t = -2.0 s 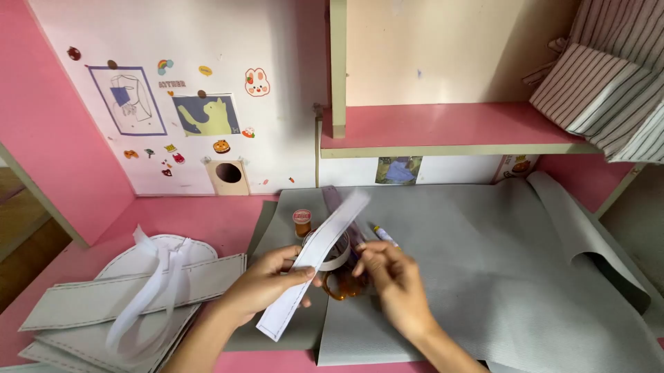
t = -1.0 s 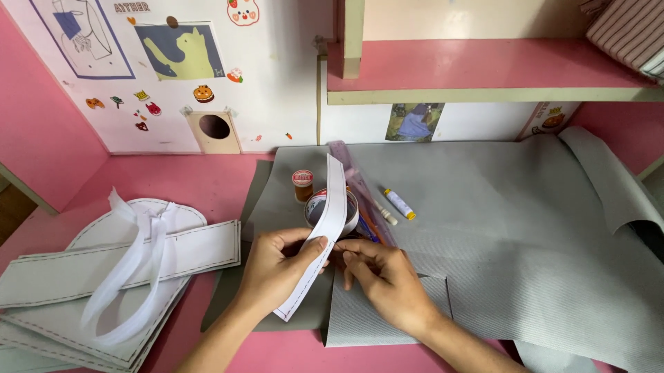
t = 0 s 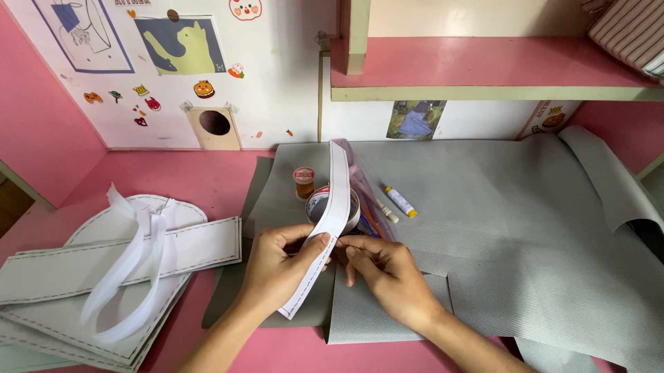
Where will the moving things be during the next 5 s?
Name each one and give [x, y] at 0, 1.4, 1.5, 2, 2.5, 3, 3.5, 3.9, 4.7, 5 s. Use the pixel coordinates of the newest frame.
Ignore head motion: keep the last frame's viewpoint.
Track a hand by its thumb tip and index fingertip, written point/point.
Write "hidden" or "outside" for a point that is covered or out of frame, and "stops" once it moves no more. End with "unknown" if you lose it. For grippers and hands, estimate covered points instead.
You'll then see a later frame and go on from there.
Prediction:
white and gray fabric strip: [331, 223] [343, 226] [342, 225] [327, 224] [365, 212] [385, 217] [388, 222] [388, 223] [367, 218] [345, 231]
sewing needle with thread: [337, 245] hidden hidden [358, 226] [354, 238] [350, 241] [349, 245] [349, 246] hidden hidden
left hand: [329, 237]/[335, 235] [325, 241]/[334, 244] [321, 239]/[330, 242] [313, 238]/[330, 207] [335, 237]/[355, 219] [338, 243]/[336, 239] [342, 247]/[342, 242] [342, 249]/[340, 243] [335, 246]/[333, 257] [336, 260]/[336, 215]
right hand: [347, 248]/[326, 245] [351, 245]/[351, 262] [351, 247]/[351, 263] [367, 233]/[368, 246] [365, 246]/[362, 253] [359, 245]/[352, 255] [364, 250]/[357, 260] [363, 252]/[355, 258] [363, 240]/[356, 251] [357, 247]/[352, 261]

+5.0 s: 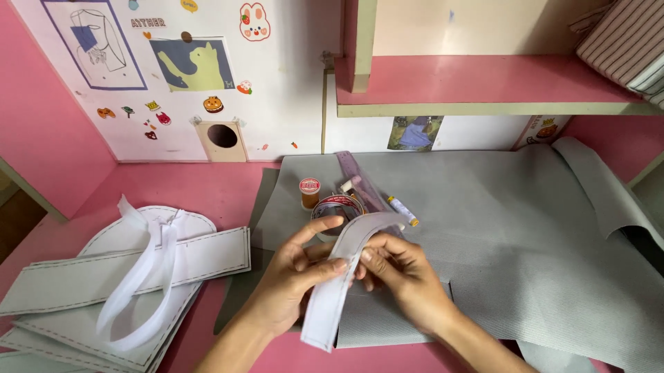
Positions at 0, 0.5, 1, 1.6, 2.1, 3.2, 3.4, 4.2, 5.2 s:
white and gray fabric strip: [352, 238] [347, 239] [342, 249] [338, 245] [337, 249] [305, 213] [325, 228] [294, 224] [350, 293]
sewing needle with thread: hidden hidden hidden hidden hidden [378, 229] [379, 228] [354, 247] hidden
left hand: [344, 266]/[343, 223] [345, 257]/[336, 244] [342, 261]/[322, 242] [341, 245]/[340, 235] [337, 245]/[338, 261] [299, 219]/[302, 235] [336, 243]/[340, 251] [342, 248]/[340, 241] [329, 263]/[352, 252]
right hand: [363, 254]/[359, 267] [359, 256]/[355, 262] [355, 263]/[351, 269] [370, 250]/[371, 226] [359, 283]/[357, 276] [385, 230]/[391, 242] [385, 234]/[376, 231] [361, 253]/[352, 261] [366, 258]/[357, 266]

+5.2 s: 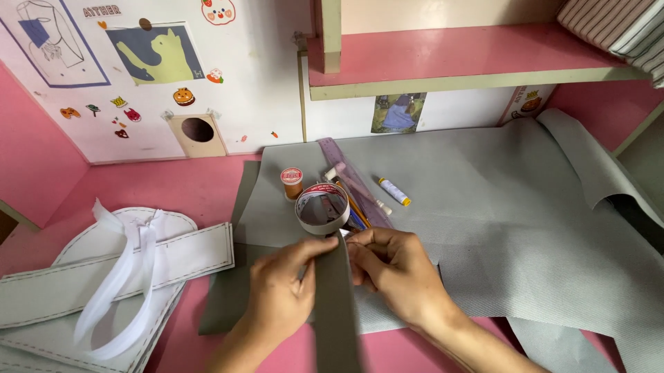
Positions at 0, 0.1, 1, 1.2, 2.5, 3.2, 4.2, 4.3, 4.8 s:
white and gray fabric strip: [334, 285] [346, 290] [260, 229] [243, 236] [240, 241] [263, 250] [333, 283] [333, 285] [330, 280]
sewing needle with thread: hidden hidden [317, 229] [316, 230] [306, 230] hidden [343, 345] [346, 347] [342, 340]
left hand: [311, 255]/[333, 242] [314, 266]/[339, 254] [301, 229]/[305, 224] [297, 228]/[305, 223] [289, 229]/[294, 227] [311, 261]/[304, 254] [354, 327]/[373, 322] [363, 326]/[373, 313] [352, 317]/[373, 313]
right hand: [349, 247]/[340, 256] [352, 247]/[345, 259] [428, 208]/[349, 226] [426, 208]/[348, 226] [419, 307]/[419, 343] [398, 341]/[399, 321] [362, 350]/[382, 273] [362, 336]/[381, 273] [353, 339]/[382, 273]

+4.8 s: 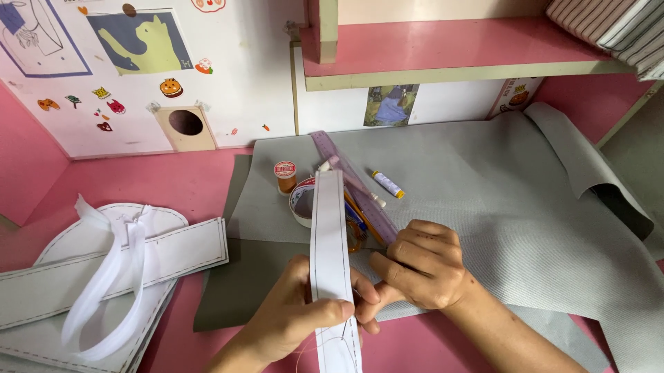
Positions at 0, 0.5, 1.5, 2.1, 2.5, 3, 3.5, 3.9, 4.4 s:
white and gray fabric strip: [330, 271] [337, 261] [322, 240] [326, 237] [321, 230] [322, 241] [298, 222] [309, 230] [322, 209]
sewing needle with thread: [344, 331] hidden hidden hidden hidden [395, 198] [416, 181] [406, 178] hidden
left hand: [353, 308]/[374, 303] [373, 327]/[402, 290] [337, 253]/[335, 245] [343, 252]/[342, 239] [349, 253]/[347, 242] [339, 254]/[339, 247] [297, 219]/[318, 217] [310, 231]/[332, 222] [323, 234]/[331, 232]
right hand: [354, 329]/[381, 264] [419, 301]/[385, 271] [350, 225]/[351, 233] [351, 230]/[347, 230] [364, 223]/[363, 227] [404, 190]/[405, 196] [422, 172]/[419, 186] [412, 179]/[409, 185] [384, 207]/[368, 195]

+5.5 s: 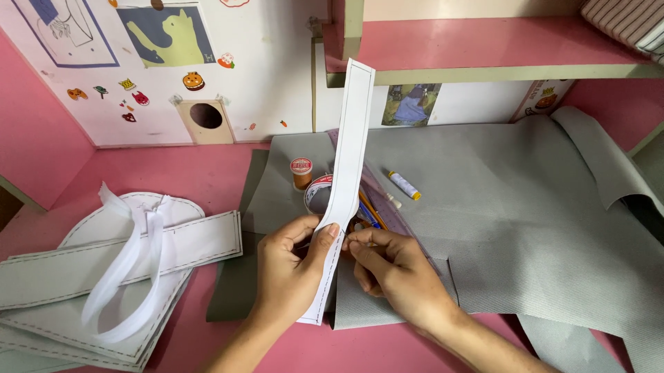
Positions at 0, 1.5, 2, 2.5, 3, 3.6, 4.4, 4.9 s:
white and gray fabric strip: [343, 202] [320, 229] [345, 228] [354, 212] [391, 210] [371, 207] [379, 222] [351, 228]
left hand: [334, 227]/[338, 236] [322, 222]/[310, 193] [358, 264]/[366, 257] [342, 247]/[345, 238] [339, 234]/[344, 246] [339, 239]/[329, 235] [338, 250]/[346, 250] [346, 248]/[348, 206]
right hand: [351, 244]/[343, 259] [356, 238]/[349, 248] [357, 241]/[345, 240] [351, 247]/[340, 252] [355, 244]/[343, 252] [357, 240]/[345, 247] [358, 240]/[353, 253] [357, 252]/[357, 260]

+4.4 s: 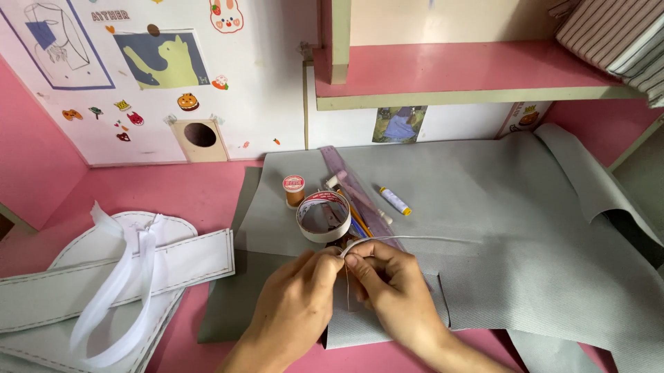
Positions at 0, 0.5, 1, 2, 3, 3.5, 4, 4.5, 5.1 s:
white and gray fabric strip: [368, 239] [342, 245] [337, 248] [335, 259] [315, 230] [236, 185] [255, 197] [309, 207] [313, 218]
sewing needle with thread: [345, 258] hidden hidden hidden [344, 269] [340, 257] [335, 267] [341, 253] [340, 258]
left hand: [329, 268]/[337, 267] [337, 265]/[338, 223] [339, 269]/[325, 217] [337, 260]/[330, 222] [319, 242]/[320, 227] [268, 220]/[256, 201] [275, 221]/[233, 183] [328, 250]/[278, 196] [330, 253]/[287, 209]
right hand: [348, 257]/[343, 270] [347, 269]/[348, 277] [353, 265]/[351, 267] [348, 267]/[343, 254] [355, 279]/[351, 280] [347, 257]/[351, 271] [345, 270]/[340, 272] [346, 260]/[336, 274] [349, 262]/[338, 272]

